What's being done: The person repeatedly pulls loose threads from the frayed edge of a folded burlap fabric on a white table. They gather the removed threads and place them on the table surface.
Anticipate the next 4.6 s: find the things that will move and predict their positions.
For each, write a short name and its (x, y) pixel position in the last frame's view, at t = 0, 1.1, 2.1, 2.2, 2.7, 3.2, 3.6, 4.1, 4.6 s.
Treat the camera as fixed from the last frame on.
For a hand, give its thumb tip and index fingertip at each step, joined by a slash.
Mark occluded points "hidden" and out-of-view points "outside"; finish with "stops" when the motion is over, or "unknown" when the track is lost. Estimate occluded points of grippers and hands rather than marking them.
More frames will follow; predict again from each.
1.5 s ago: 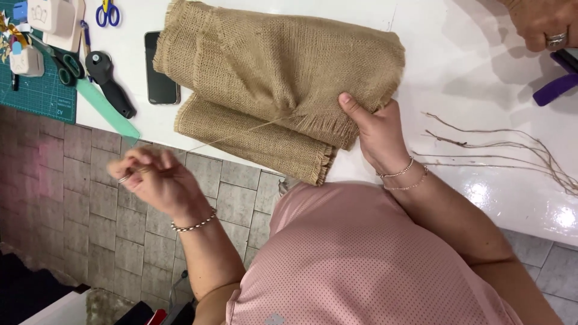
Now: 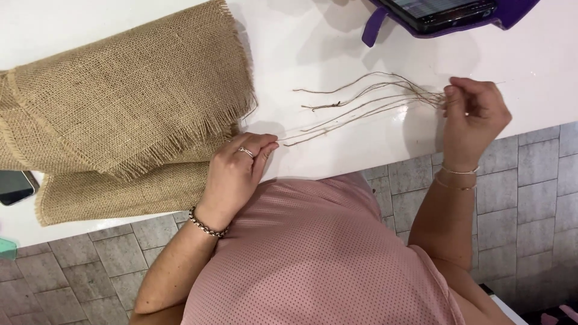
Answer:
folded burlap fabric: (122, 113) (108, 119) (116, 135) (117, 134) (135, 132) (133, 134) (130, 135) (126, 139) (114, 133)
single burlap thread: hidden hidden hidden hidden hidden hidden hidden (199, 189) (142, 215)
left hand: (274, 148)/(271, 139) (212, 116)/(206, 114) (196, 156)/(198, 165) (207, 160)/(206, 171) (212, 167)/(203, 181) (209, 170)/(200, 180) (207, 169)/(194, 175) (208, 175)/(200, 176) (141, 281)/(151, 272)
right hand: (450, 81)/(451, 81) (251, 121)/(259, 81) (204, 154)/(202, 140) (203, 159)/(197, 145) (222, 158)/(219, 132) (213, 153)/(212, 142) (209, 148)/(208, 135) (195, 155)/(196, 137) (188, 117)/(194, 119)

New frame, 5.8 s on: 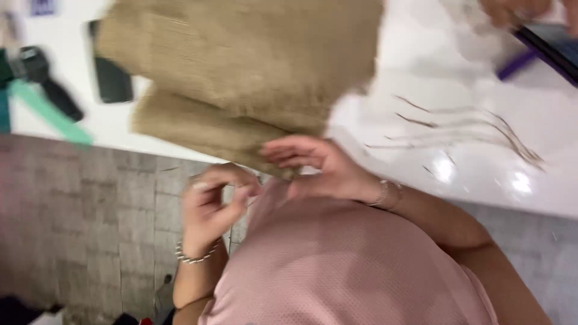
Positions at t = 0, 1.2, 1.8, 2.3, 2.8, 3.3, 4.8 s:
folded burlap fabric: (248, 68) (248, 68) (216, 69) (201, 67) (200, 68) (201, 73) (215, 107)
single burlap thread: (262, 183) (388, 135) hidden hidden hidden hidden hidden
left hand: (249, 191)/(240, 192) (314, 135)/(304, 124) (282, 96)/(286, 104) (286, 90)/(280, 108) (292, 88)/(283, 112) (297, 89)/(286, 118) (286, 104)/(264, 126)
right hand: (287, 178)/(272, 146) (390, 131)/(421, 105) (289, 109)/(292, 113) (290, 108)/(295, 106) (297, 100)/(297, 100) (295, 99)/(297, 101) (302, 136)/(303, 139)

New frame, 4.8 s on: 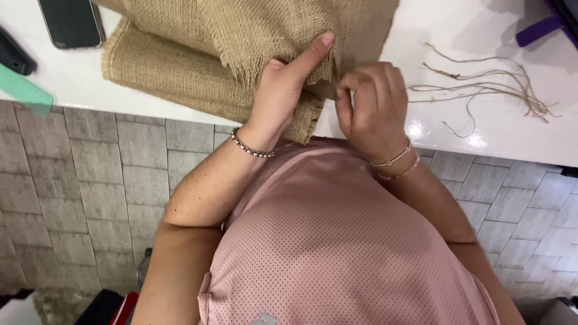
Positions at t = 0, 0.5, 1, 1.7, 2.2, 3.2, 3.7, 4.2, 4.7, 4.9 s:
folded burlap fabric: (248, 45) (235, 11) (241, 8) (229, 2) outside outside stops
bunch of burlap threads: (483, 83) (483, 83) (483, 83) (483, 83) (483, 83) (483, 83) (491, 76) (496, 77) (516, 80) (511, 81)
single burlap thread: (337, 83) (333, 45) (334, 68) (372, 109) (450, 175) (470, 102) hidden hidden hidden hidden
left hand: (334, 42)/(306, 71) (335, 27)/(329, 36) outside/(324, 8) outside outside (421, 102)/(426, 90) (421, 155)/(450, 132) (409, 118)/(417, 100) (494, 109)/(536, 62) (491, 94)/(512, 64)
right hand: (345, 84)/(345, 88) (325, 68)/(340, 46) (331, 83)/(338, 84) (372, 162)/(356, 161) (456, 196)/(452, 202) (513, 111)/(515, 113) (516, 94)/(522, 93) (526, 94)/(532, 94) (523, 92)/(532, 82) (519, 91)/(521, 93)

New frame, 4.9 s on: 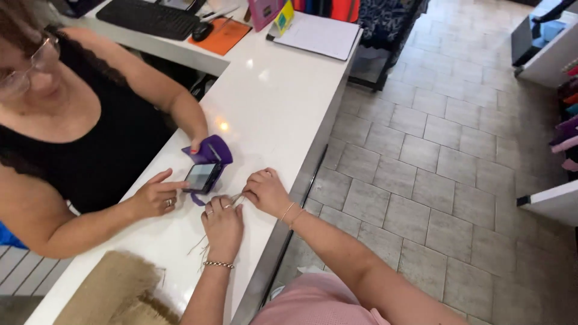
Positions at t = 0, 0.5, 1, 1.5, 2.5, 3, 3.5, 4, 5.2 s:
folded burlap fabric: (113, 296) (113, 296) (113, 296) (113, 296) outside outside outside outside outside
bunch of burlap threads: (237, 199) (237, 200) (229, 213) stops
left hand: (242, 209)/(225, 200) (233, 207)/(230, 209) (210, 238)/(209, 241) outside outside outside outside outside outside
right hand: (244, 194)/(246, 192) (245, 192)/(248, 192) (242, 188)/(242, 187) (224, 230)/(211, 229) outside outside outside outside outside

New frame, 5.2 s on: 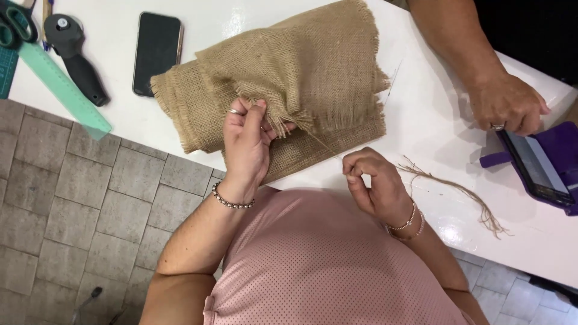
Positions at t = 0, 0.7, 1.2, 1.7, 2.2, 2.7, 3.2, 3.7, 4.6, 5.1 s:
folded burlap fabric: (275, 95) (286, 90) (284, 86) (284, 84) (280, 85) (280, 89) (281, 88) (293, 95) (301, 87) (301, 87)
single burlap thread: (325, 146) (375, 159) hidden hidden hidden hidden (322, 125) (394, 172) (432, 210) (458, 190)
left hand: (259, 102)/(255, 114) (255, 108)/(254, 114) (255, 139)/(249, 115) (236, 124)/(255, 114) (298, 115)/(301, 114) (301, 118)/(301, 119) (293, 112)/(310, 101) (290, 97)/(294, 98) (410, 202)/(403, 208) (411, 182)/(410, 176)
right hand: (350, 172)/(355, 179) (376, 201)/(381, 186) (340, 102)/(332, 94) (359, 107)/(353, 104) (322, 123)/(326, 107) (325, 132)/(330, 126) (321, 142)/(323, 138) (431, 218)/(425, 223) (457, 219)/(450, 214) (495, 203)/(498, 203)

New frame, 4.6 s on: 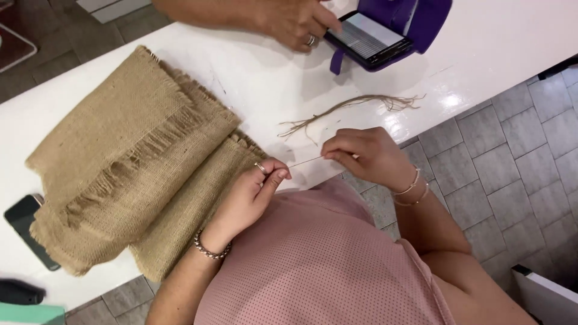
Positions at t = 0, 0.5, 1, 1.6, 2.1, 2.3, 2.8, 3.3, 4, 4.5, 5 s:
single burlap thread: (305, 162) (329, 118) (334, 130) stops
left hand: (285, 171)/(290, 177) (283, 149)/(282, 143) (142, 193)/(147, 180) (112, 166)/(131, 159) (138, 168)/(147, 161) (144, 167)/(137, 162) (143, 168)/(133, 166) (147, 165)/(134, 164) (144, 166)/(133, 166) (144, 167)/(132, 166) (140, 164)/(131, 161)
right hand: (326, 152)/(319, 152) (371, 96)/(372, 94) (224, 157)/(213, 150) (143, 177)/(142, 161) (141, 173)/(145, 172) (152, 178)/(159, 176) (146, 171)/(142, 171) (151, 174)/(151, 172) (149, 172)/(152, 168) (150, 172)/(148, 168) (154, 172)/(161, 170)

